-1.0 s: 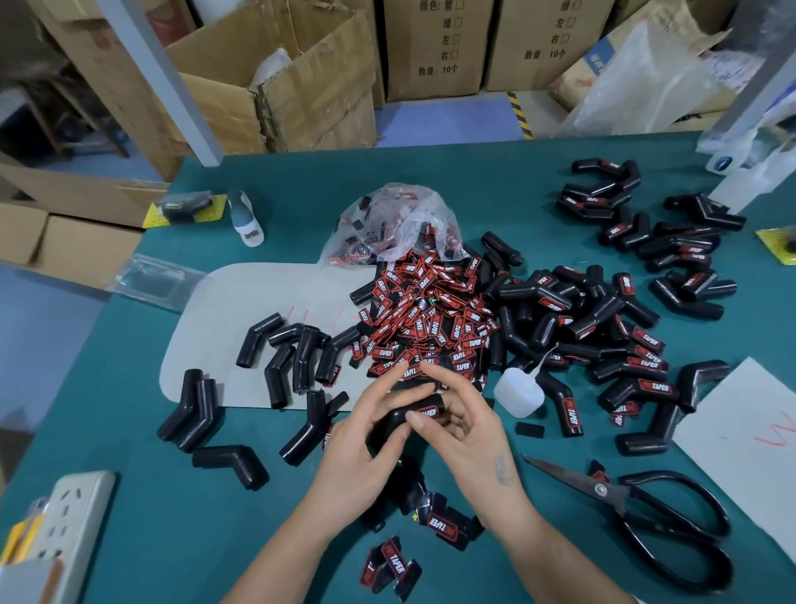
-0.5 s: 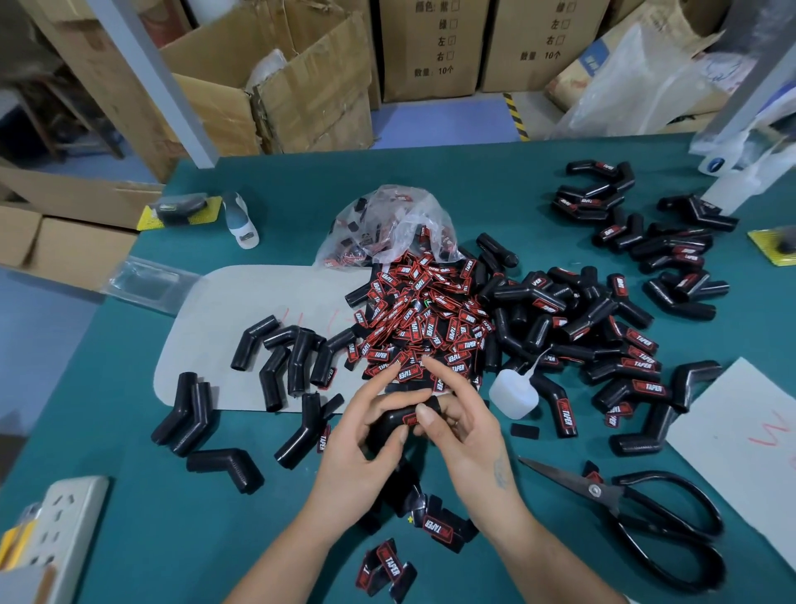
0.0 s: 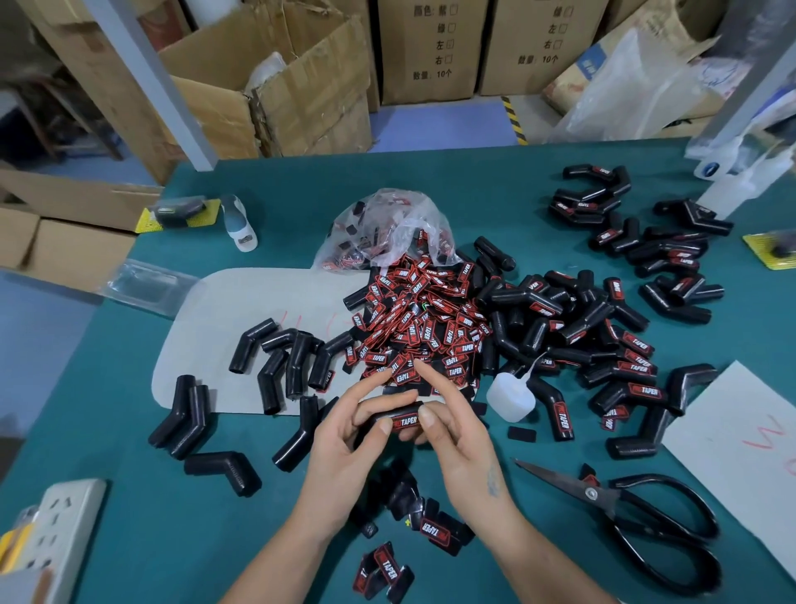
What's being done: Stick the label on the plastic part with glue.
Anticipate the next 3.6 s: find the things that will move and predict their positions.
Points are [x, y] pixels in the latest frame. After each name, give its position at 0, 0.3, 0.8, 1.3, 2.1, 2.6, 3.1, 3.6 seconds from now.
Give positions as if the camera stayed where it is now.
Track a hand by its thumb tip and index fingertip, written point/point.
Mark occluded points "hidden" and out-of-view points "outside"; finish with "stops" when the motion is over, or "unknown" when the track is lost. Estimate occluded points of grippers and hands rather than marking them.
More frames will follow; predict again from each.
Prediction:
black angled plastic part with red label: [388, 421] [386, 421] [387, 420] [386, 424] [391, 420] [394, 420] [397, 407] [573, 428]
left hand: [390, 415]/[388, 372] [385, 415]/[382, 375] [389, 415]/[407, 409] [396, 425]/[407, 408] [387, 423]/[411, 403] [400, 424]/[384, 361] [394, 412]/[392, 385] [376, 416]/[395, 390]
right hand: [423, 406]/[421, 361] [402, 423]/[411, 367] [427, 404]/[416, 364] [422, 408]/[411, 373] [418, 412]/[412, 369] [422, 405]/[422, 364] [413, 419]/[417, 386] [596, 449]/[616, 428]

